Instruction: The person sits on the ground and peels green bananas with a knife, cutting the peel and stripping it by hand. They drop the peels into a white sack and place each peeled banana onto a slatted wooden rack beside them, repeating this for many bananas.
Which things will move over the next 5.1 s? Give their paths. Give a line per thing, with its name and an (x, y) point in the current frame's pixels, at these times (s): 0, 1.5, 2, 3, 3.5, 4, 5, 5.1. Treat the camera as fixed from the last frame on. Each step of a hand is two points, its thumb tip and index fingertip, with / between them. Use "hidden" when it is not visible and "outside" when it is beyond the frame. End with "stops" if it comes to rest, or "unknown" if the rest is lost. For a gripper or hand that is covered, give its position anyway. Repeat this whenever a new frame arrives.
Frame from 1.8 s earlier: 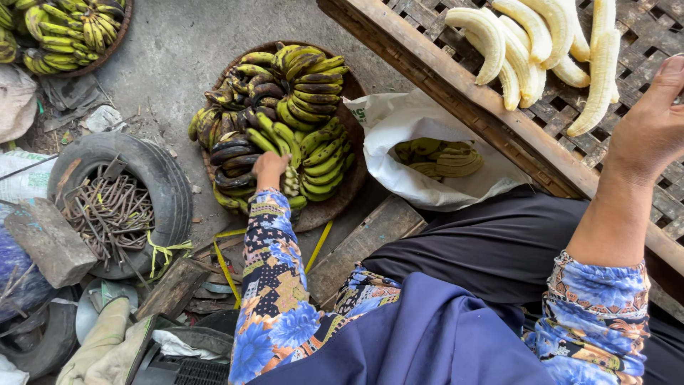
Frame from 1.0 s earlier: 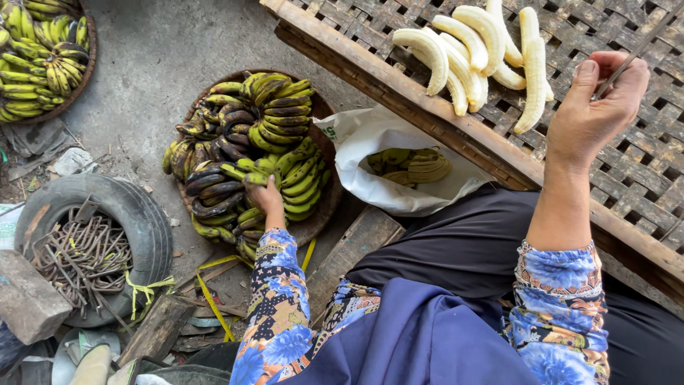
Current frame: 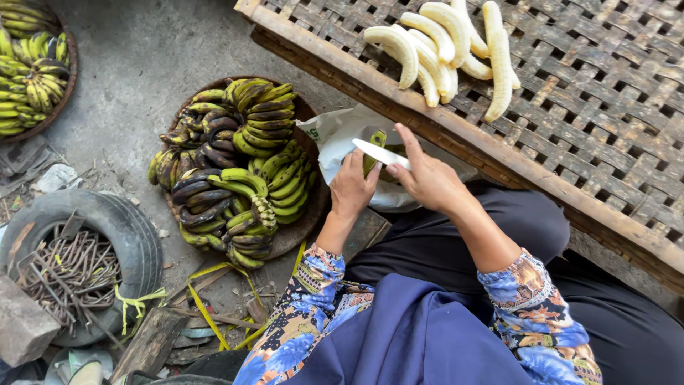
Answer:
kitchen knife: (393, 159) (408, 157) (414, 145) (404, 148) (419, 134) (433, 121) (403, 155) (406, 158)
green banana: (374, 152) (406, 167) (386, 180) (388, 168) (393, 166) (365, 169) (373, 152) (374, 148)
left hand: (379, 167)/(364, 146) (404, 179)/(403, 160) (398, 183)/(383, 168) (401, 174)/(385, 159) (400, 175)/(388, 157) (367, 179)/(354, 157) (348, 145)/(360, 135) (350, 141)/(363, 131)
right hand: (391, 168)/(399, 127) (411, 162)/(424, 150) (421, 153)/(424, 159) (392, 155)/(389, 157) (401, 155)/(395, 153) (422, 141)/(423, 145) (389, 174)/(402, 163) (390, 170)/(401, 163)

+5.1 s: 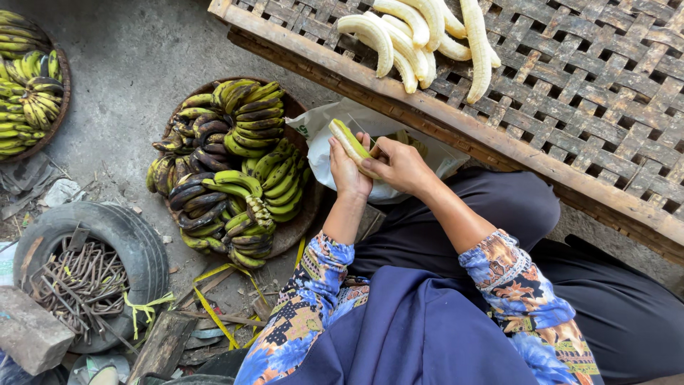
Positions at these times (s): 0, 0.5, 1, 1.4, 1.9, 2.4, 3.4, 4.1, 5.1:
kitchen knife: (379, 153) (394, 122) (375, 142) (385, 135) (369, 156) (379, 156) (397, 129) (512, 107) (444, 107)
green banana: (351, 144) (354, 154) (368, 179) (357, 174) (349, 154) (354, 151) (335, 131) (464, 29) (464, 29)
banana peel: hidden (361, 132) (367, 139) (383, 154) (377, 144) hidden hidden hidden hidden
left hand: (329, 140)/(342, 129) (351, 135)/(360, 126) (357, 142)/(376, 137) (354, 152)/(373, 156) (338, 148)/(344, 139) (350, 145)/(352, 140) (328, 123)/(333, 107) (394, 62)/(395, 45) (336, 154)/(325, 143)
right hand: (364, 166)/(376, 158) (378, 147)/(385, 149) (367, 161)/(371, 156) (382, 151)/(391, 147) (374, 175)/(376, 158) (374, 168)/(376, 162) (405, 136)/(410, 120) (480, 97)/(479, 103) (413, 111)/(416, 114)

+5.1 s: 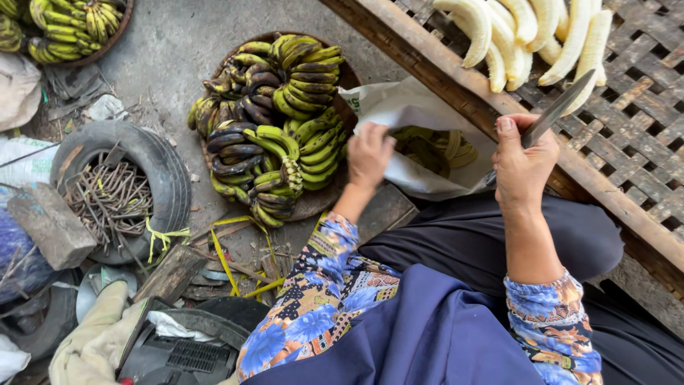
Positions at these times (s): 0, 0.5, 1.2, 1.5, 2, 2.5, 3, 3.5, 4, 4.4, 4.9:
kitchen knife: (543, 123) (525, 114) (519, 108) (515, 106) (503, 100) (515, 114) (518, 115) (514, 117) (485, 122) (404, 145) (405, 134)
green banana: (280, 136) (278, 136) (291, 120) (287, 122) (294, 119) (276, 146) (247, 150) (259, 122) (244, 132) (301, 135) (357, 152)
banana bunch with stalk: (289, 164) (287, 161) (294, 146) (295, 152) (299, 153) (309, 154) (294, 151) (292, 145) (302, 109) (364, 123) (391, 138)
left hand: (392, 143)/(385, 129) (306, 164)/(280, 157) (311, 144)/(287, 142) (290, 131)/(266, 128) (297, 125)/(288, 122) (290, 129)/(272, 135) (279, 139)/(261, 141) (270, 126)/(253, 128) (260, 120)/(265, 123) (320, 129)/(328, 130) (362, 165)/(367, 166)
right hand: (504, 119)/(505, 123) (486, 117)/(487, 121) (480, 112)/(482, 116) (477, 113)/(478, 117) (469, 112)/(471, 113) (483, 118)/(484, 120) (487, 124)/(488, 124) (482, 126)/(484, 126) (457, 132)/(462, 129) (381, 167)/(400, 130) (388, 157)/(390, 144)

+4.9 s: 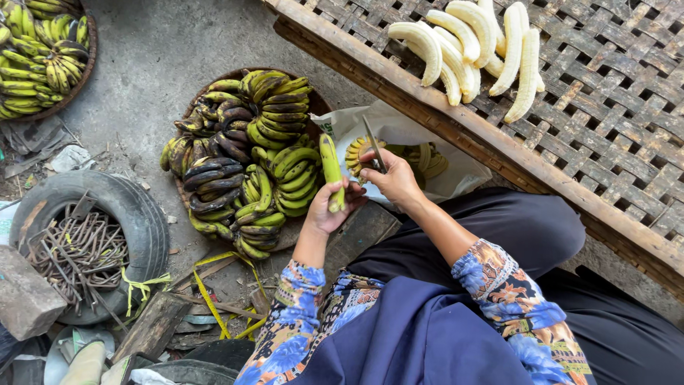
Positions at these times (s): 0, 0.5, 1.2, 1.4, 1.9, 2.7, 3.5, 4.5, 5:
kitchen knife: (375, 150) (380, 164) (397, 165) (402, 164) (408, 152) (419, 144) (436, 136) (512, 133) (430, 137)
green banana: (331, 171) (305, 181) (380, 164) (391, 154) (408, 157) (323, 142) (409, 151) (364, 141) (387, 154)
left hand: (338, 184)/(343, 185) (311, 185)/(312, 177) (398, 169)/(380, 149) (400, 167)/(391, 141) (411, 166)/(405, 154) (305, 151)/(292, 116) (405, 151)/(417, 135) (338, 141)/(346, 122) (364, 135)/(377, 127)
right hand: (362, 173)/(361, 161) (386, 172)/(383, 164) (399, 173)/(401, 139) (405, 172)/(406, 141) (415, 161)/(424, 147) (428, 147)/(432, 150) (432, 138)/(435, 134) (489, 130)/(476, 137) (422, 152)/(432, 142)

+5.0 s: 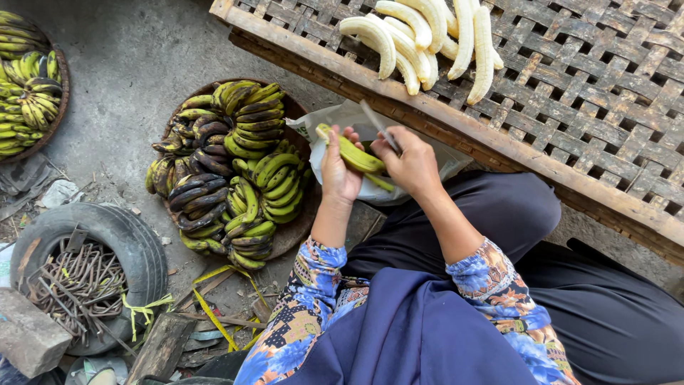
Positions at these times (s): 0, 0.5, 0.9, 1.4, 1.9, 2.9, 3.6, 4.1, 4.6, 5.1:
kitchen knife: (383, 130) (363, 156) (376, 142) (390, 125) (407, 127) (387, 127) (499, 60) (483, 94) (464, 98) (449, 98)
green banana: (351, 151) (352, 138) (353, 144) (356, 150) (360, 148) (353, 145) (448, 38) stops
left hand: (324, 135)/(337, 126) (334, 133)/(342, 117) (339, 129)/(346, 113) (332, 135)/(351, 125) (371, 150)/(358, 125) (351, 134)/(339, 122) (329, 59)/(334, 48) (274, 176)/(250, 170) (260, 187)/(240, 194) (252, 176)/(238, 183)
right hand: (376, 147)/(385, 135) (369, 163)/(376, 150) (376, 147)/(376, 145) (365, 156)/(372, 148) (381, 140)/(382, 141) (372, 154)/(379, 146) (476, 54)/(507, 36) (466, 87)/(480, 74) (448, 89)/(458, 79) (434, 92)/(441, 82)

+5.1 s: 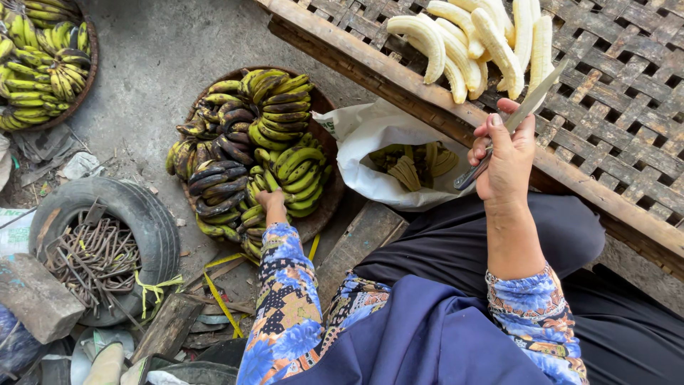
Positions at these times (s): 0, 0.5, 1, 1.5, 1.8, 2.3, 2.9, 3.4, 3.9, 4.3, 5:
kitchen knife: (511, 124) (408, 173) (418, 185) (415, 166) (421, 162) (440, 143) (419, 158) (425, 157) (430, 158) (456, 141) hidden
green banana: (270, 184) (372, 165) (408, 179) (418, 176) (416, 182) (312, 156) (405, 176) (413, 176) (421, 184) (419, 191) (404, 172)
left hand: (277, 177)/(263, 182) (377, 175)/(370, 152) (408, 193)/(405, 159) (419, 188)/(420, 162) (408, 190)/(412, 169) (305, 170)/(276, 155) (385, 158)/(399, 145) (402, 156)/(412, 147) (411, 161)/(415, 153) (418, 159)/(422, 153) (394, 148)/(388, 141)
right hand: (495, 117)/(503, 106) (412, 183)/(414, 151) (418, 193)/(419, 159) (422, 178)/(432, 165) (433, 169)/(424, 177) (447, 154)/(440, 164) (410, 171)/(429, 155) (422, 163)/(431, 164) (422, 164)/(430, 154) (438, 153)/(435, 154) (423, 161)/(428, 163)

